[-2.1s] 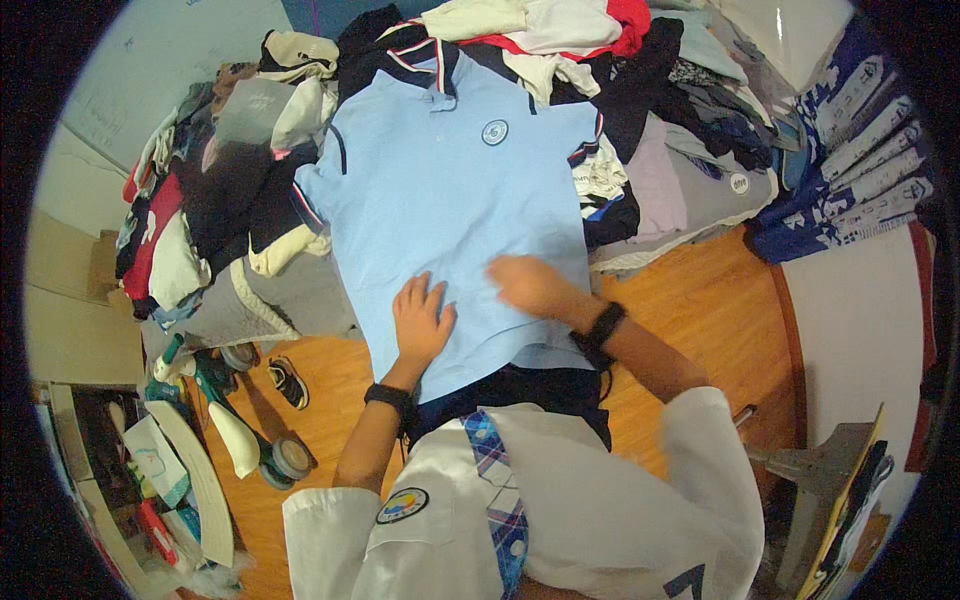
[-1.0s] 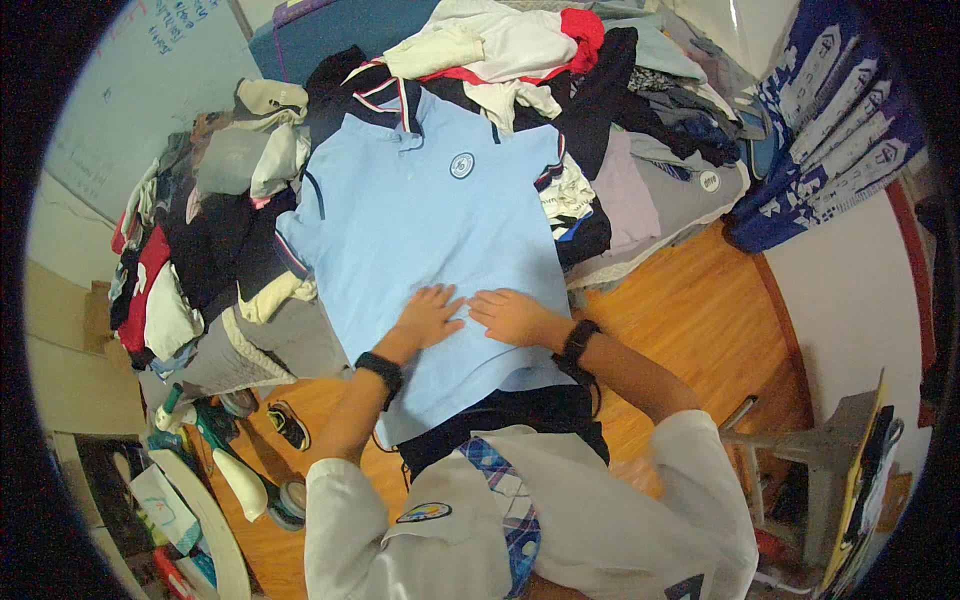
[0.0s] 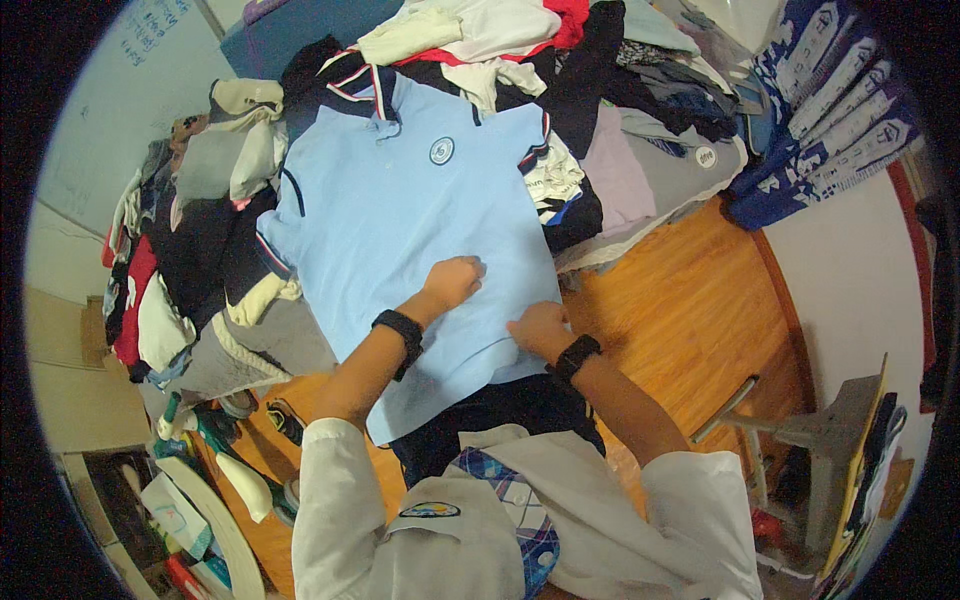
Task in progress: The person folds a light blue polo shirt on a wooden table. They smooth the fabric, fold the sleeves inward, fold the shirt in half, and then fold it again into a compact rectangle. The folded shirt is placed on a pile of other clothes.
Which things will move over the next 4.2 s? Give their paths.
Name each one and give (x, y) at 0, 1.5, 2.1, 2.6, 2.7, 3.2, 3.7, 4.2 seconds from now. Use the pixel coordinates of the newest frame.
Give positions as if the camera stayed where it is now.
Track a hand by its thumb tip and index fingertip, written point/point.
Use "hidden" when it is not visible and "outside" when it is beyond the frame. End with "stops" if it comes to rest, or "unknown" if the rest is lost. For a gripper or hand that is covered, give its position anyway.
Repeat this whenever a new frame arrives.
left hand: (479, 283)/(475, 278) (465, 273)/(461, 286) (283, 379)/(267, 370) (412, 408)/(384, 383) (408, 408)/(381, 382) (414, 410)/(390, 383) (412, 440)/(408, 433) (389, 437)/(387, 417)
right hand: (521, 325)/(532, 328) (510, 324)/(529, 316) (516, 327)/(541, 319) (505, 302)/(512, 293) (503, 300)/(509, 290) (529, 269)/(532, 272) (517, 273)/(520, 277) (528, 298)/(533, 295)

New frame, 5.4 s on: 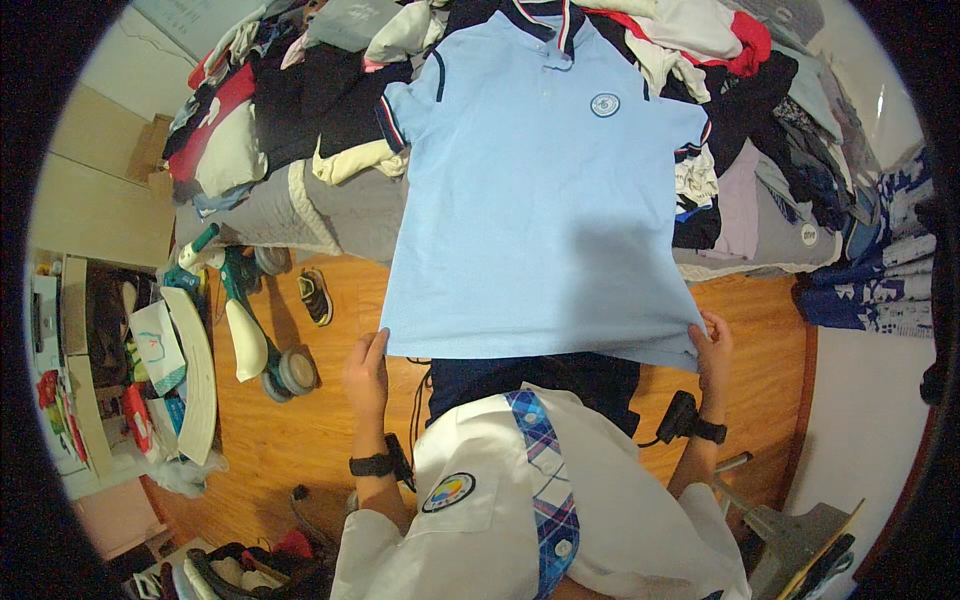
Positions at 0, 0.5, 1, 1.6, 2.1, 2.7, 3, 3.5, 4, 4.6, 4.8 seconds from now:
light blue polo shirt: (540, 195) (541, 189) (541, 189) (541, 189) (541, 189) (541, 189) (541, 189) (541, 189) (541, 189) (537, 165) (538, 167)
left hand: (379, 350)/(382, 332) (442, 285)/(438, 275) (466, 273)/(460, 269) (417, 263)/(423, 275) (319, 314)/(307, 298) (431, 226)/(426, 219) (436, 222)/(436, 221) (408, 226)/(403, 233) (383, 213)/(374, 213) (402, 130)/(386, 129) (382, 138)/(374, 133)
right hand: (692, 327)/(699, 315) (681, 347)/(698, 334) (670, 360)/(678, 354) (652, 350)/(656, 341) (647, 363)/(649, 355) (648, 377)/(651, 369) (645, 378)/(648, 370) (665, 352)/(666, 347) (688, 241)/(691, 232) (672, 125)/(665, 130) (693, 133)/(698, 128)

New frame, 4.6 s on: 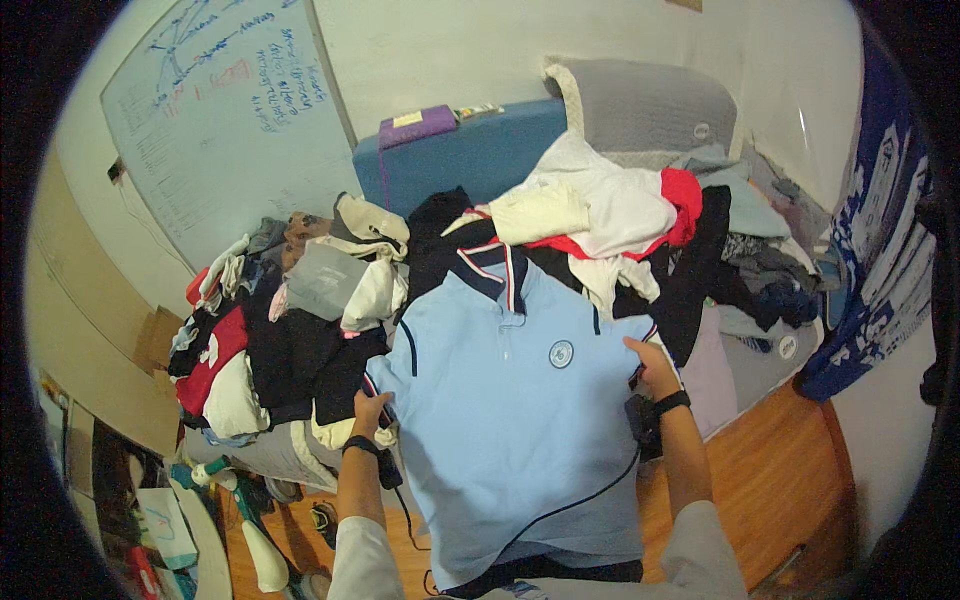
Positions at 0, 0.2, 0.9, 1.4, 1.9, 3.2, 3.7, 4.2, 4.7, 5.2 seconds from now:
light blue polo shirt: (513, 417) (514, 419) (514, 420) (517, 424) (497, 462) (501, 498) outside outside (501, 412) (504, 422)
left hand: (387, 392)/(374, 389) (371, 398)/(363, 392) (366, 397)/(343, 396) (417, 379)/(401, 373) (479, 410)/(487, 396) (249, 338)/(242, 294) unknown
right hand: (628, 338)/(623, 342) (649, 335)/(653, 326) (640, 338)/(645, 333) (605, 328)/(601, 309) (505, 478)/(494, 468) (624, 44)/(615, 29) unknown

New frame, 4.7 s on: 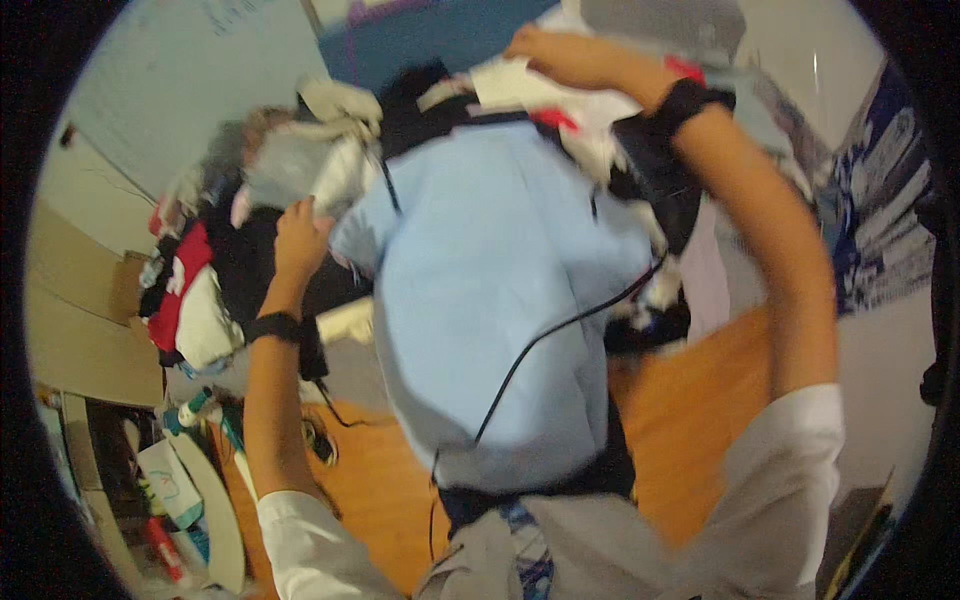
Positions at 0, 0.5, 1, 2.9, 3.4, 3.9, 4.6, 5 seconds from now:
light blue polo shirt: (495, 292) (494, 305) (503, 326) (509, 309) stops
left hand: (329, 220)/(310, 197) (421, 422)/(418, 418) (355, 418)/(357, 413) (368, 259)/(355, 265) (321, 278)/(323, 282) (507, 414)/(504, 386) (489, 418)/(501, 397) (486, 404)/(498, 389)
right hand: (531, 72)/(509, 62) (588, 406)/(605, 378) (646, 346)/(646, 347) (616, 268)/(627, 271) (665, 267)/(664, 258) (628, 213)/(665, 188) (507, 147)/(519, 117) (518, 122)/(526, 102)

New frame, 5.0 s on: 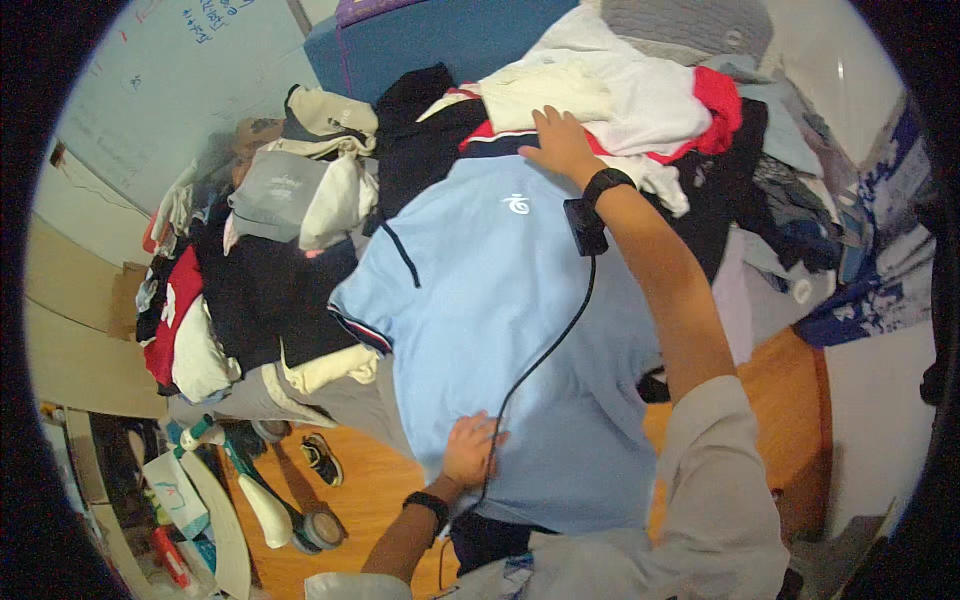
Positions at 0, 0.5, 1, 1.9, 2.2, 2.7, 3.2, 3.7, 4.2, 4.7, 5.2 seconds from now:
light blue polo shirt: (510, 330) (510, 330) (519, 339) (498, 332) (499, 332) (503, 351) (501, 351) (501, 351) (490, 321) outside hidden
left hand: (493, 450)/(505, 434) (521, 448)/(515, 425) (649, 519)/(661, 472) (435, 502)/(433, 496) (455, 509)/(446, 500) (450, 506)/(441, 495) (533, 433)/(525, 406) (407, 347)/(390, 347) (621, 283)/(622, 284) unknown
right hand: (531, 142)/(541, 118) (671, 474)/(677, 450) (663, 468)/(666, 453) (622, 375)/(625, 360) (608, 361)/(607, 358) (658, 351)/(658, 348) (714, 460)/(725, 448) (695, 393)/(698, 388) (715, 586)/(726, 568) outside/(376, 541) unknown

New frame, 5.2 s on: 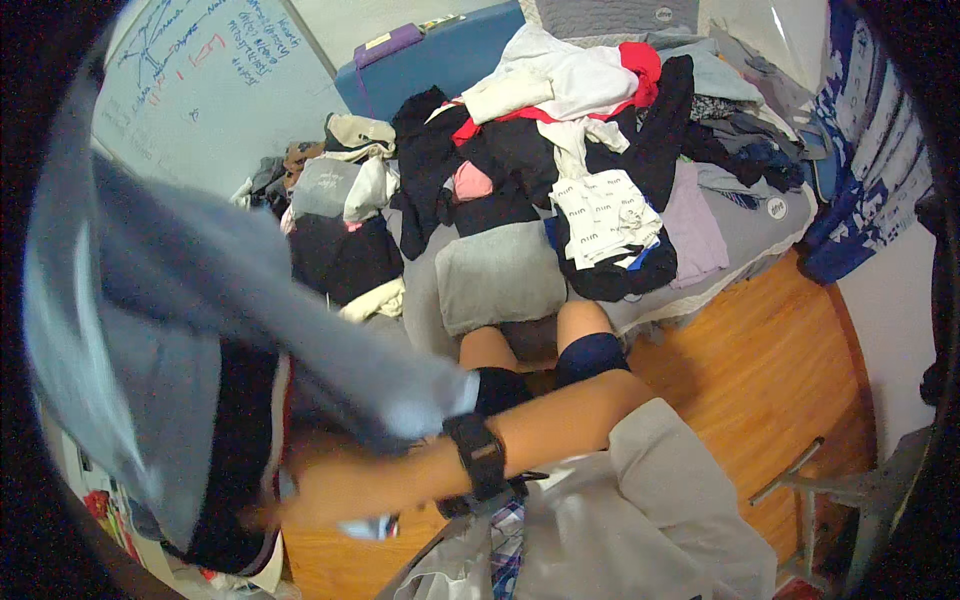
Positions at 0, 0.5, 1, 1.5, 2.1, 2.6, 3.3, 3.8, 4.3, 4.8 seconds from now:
light blue polo shirt: (180, 345) (255, 186) (373, 236) (469, 213) (500, 255) (505, 275) (524, 288) (530, 292) (530, 292) (532, 280)
left hand: (191, 274)/(185, 240) (191, 283)/(188, 251) (177, 304)/(177, 275) (79, 228)/(94, 215) (392, 268)/(383, 267) (411, 366)/(407, 367) (414, 420)/(406, 419) (454, 461)/(438, 467) (408, 356)/(397, 358) (411, 269)/(392, 275)
right hand: (248, 514)/(257, 458) outside (865, 121)/(860, 107) (836, 78)/(829, 68) (514, 123)/(520, 114) (600, 345)/(606, 335) (680, 219)/(681, 221) (705, 341)/(704, 354) (658, 217)/(655, 223) (637, 208)/(643, 203)

